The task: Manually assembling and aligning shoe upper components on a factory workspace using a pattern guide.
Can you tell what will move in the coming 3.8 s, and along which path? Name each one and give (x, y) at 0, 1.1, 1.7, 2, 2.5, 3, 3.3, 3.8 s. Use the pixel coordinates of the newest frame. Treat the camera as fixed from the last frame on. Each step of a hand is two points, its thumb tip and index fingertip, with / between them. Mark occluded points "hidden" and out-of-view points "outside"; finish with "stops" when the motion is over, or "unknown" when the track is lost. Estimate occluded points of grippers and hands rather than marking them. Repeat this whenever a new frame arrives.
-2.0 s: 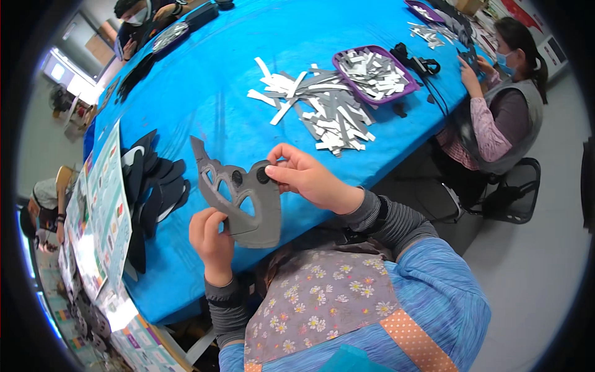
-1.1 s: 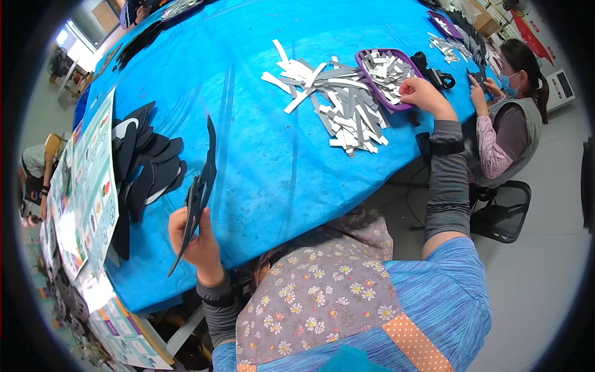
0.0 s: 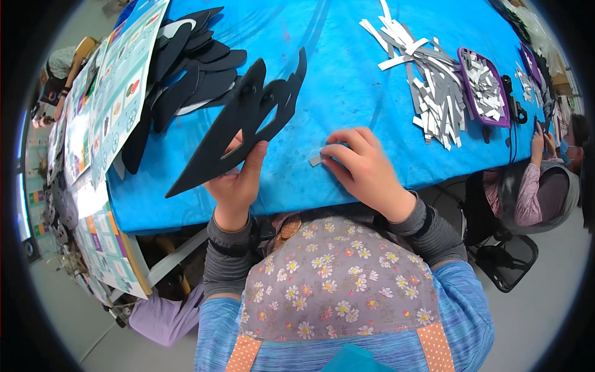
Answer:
dark shoe upper panel with cutouts: (246, 121) (250, 123) (242, 113) (231, 106) (249, 112) (289, 130) (270, 116) (283, 147)
left hand: (264, 141)/(254, 136) (267, 142)/(256, 135) (257, 138)/(246, 134) (234, 140)/(227, 127) (240, 144)/(237, 130) (282, 156)/(278, 148) (272, 151)/(275, 150) (274, 163)/(266, 153)
right hand: (332, 161)/(331, 151) (338, 164)/(312, 157) (340, 167)/(321, 157) (340, 168)/(324, 157) (351, 151)/(345, 136) (342, 157)/(357, 137) (374, 144)/(367, 114) (349, 154)/(357, 147)

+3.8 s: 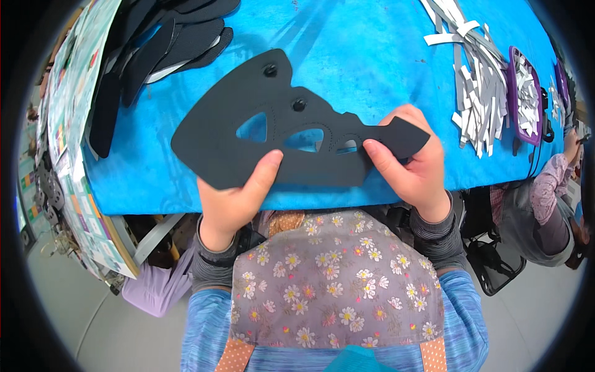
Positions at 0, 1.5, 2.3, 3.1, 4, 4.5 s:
dark shoe upper panel with cutouts: (284, 128) (280, 132) (282, 133) (281, 122) (280, 131) (312, 121)
left hand: (270, 150)/(260, 136) (276, 157)/(265, 150) (280, 155)/(271, 154) (277, 142)/(265, 140) (253, 179)/(253, 113) (209, 143)/(205, 112)

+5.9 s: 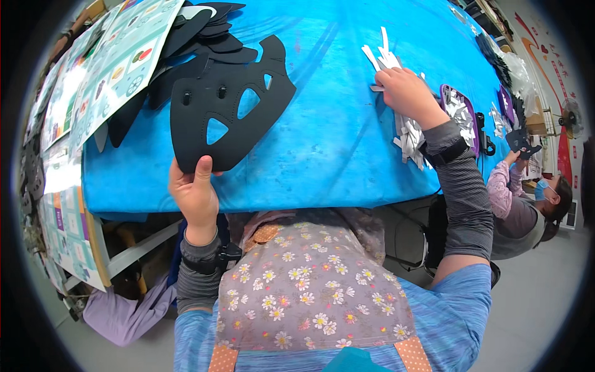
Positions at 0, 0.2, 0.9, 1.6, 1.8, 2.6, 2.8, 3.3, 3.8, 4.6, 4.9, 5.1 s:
dark shoe upper panel with cutouts: (231, 107) (231, 108) (227, 107) (223, 110) (222, 109) (228, 115) (235, 119) (313, 161) (309, 156) (314, 160) stops
long grey and white strip: (379, 88) (381, 74) (302, 159) (316, 161) stops
long grey and white strip: hidden hidden (359, 129) hidden hidden (395, 134) stops
left hand: (204, 156)/(199, 145) (205, 156)/(199, 146) (199, 154)/(194, 143) (196, 153)/(191, 141) (195, 152)/(190, 140) (195, 163)/(191, 143) (202, 163)/(197, 144) (271, 173)/(263, 167) (278, 165)/(257, 174) (277, 178)/(251, 180) stops
right hand: (388, 88)/(383, 81) (389, 78)/(387, 73) (311, 157)/(302, 150) (356, 165)/(338, 157) (362, 166)/(339, 156) (292, 226)/(286, 167) (318, 217)/(323, 169) (352, 176)/(352, 173) (347, 171)/(354, 166) stops

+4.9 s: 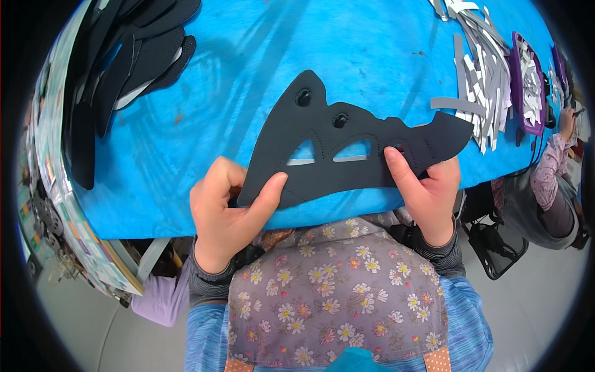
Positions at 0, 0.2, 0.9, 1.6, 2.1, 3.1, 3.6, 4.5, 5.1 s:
dark shoe upper panel with cutouts: (327, 147) (325, 146) (324, 147) (325, 147) (325, 147) (324, 141) (317, 141) (379, 113) (183, 114)
long grey and white strip: (337, 159) (337, 159) (337, 159) (337, 159) (337, 159) (337, 159) (337, 159) (389, 150) (365, 157)
left hand: (278, 178)/(240, 193) (278, 179)/(240, 193) (279, 178)/(241, 195) (275, 176)/(254, 186) (272, 170)/(253, 182) (264, 176)/(271, 159) (280, 196)/(314, 158) (244, 185)/(220, 109) (238, 157)/(211, 137)

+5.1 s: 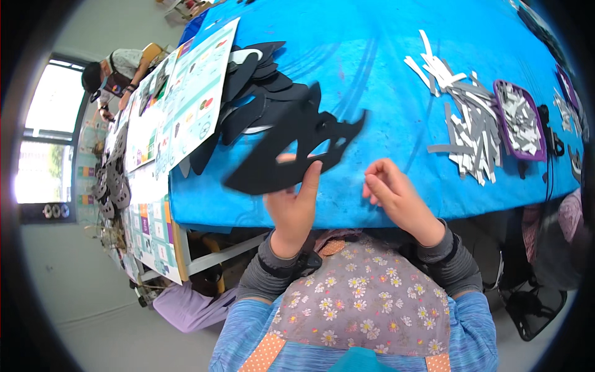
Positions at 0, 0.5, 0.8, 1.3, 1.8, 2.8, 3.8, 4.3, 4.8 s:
dark shoe upper panel with cutouts: (296, 144) (377, 180) (375, 174) stops
oblong black and white fabric lining piece: hidden hidden hidden (367, 194) (374, 184) (371, 182) (373, 182) (377, 178) (377, 178)
left hand: (320, 168)/(310, 155) (264, 143)/(256, 119) (229, 143)/(224, 133) (326, 194)/(324, 193) (335, 169)/(328, 180) (336, 176)/(322, 182) (344, 207)/(343, 174) (369, 221)/(376, 178) (395, 226)/(408, 186)
right hand: (366, 178)/(365, 175) (418, 152)/(402, 149) (420, 150)/(427, 131) (406, 191)/(410, 200) (407, 190)/(418, 204) (403, 190)/(415, 204) (402, 190)/(414, 204) (420, 165)/(420, 198) (418, 164)/(415, 195)

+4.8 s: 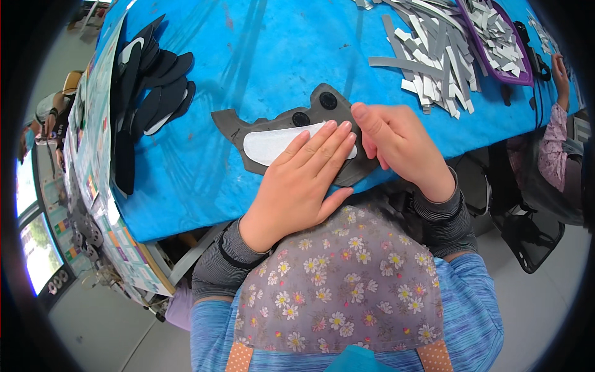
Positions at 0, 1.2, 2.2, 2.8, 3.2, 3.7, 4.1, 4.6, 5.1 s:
dark shoe upper panel with cutouts: (297, 135) (297, 135) (297, 135) (297, 135) (322, 158) (147, 161) (152, 152) (158, 153) (210, 124)
oblong black and white fabric lining piece: (290, 145) (290, 145) (290, 145) (290, 145) (321, 169) (222, 166) (157, 167) (157, 167) hidden
left hand: (347, 188)/(351, 136) (283, 190)/(257, 143) (338, 189)/(332, 131) (330, 214)/(353, 192) (332, 197)/(328, 129) (162, 173)/(146, 150) (140, 187)/(155, 135) (145, 181)/(157, 137) (206, 145)/(215, 123)
right hand: (354, 108)/(363, 146) (344, 113)/(363, 142) (345, 115)/(368, 146) (356, 104)/(363, 136) (419, 85)/(408, 117) (414, 86)/(405, 116) (405, 86)/(398, 116) (396, 87)/(394, 115) (393, 78)/(399, 103)

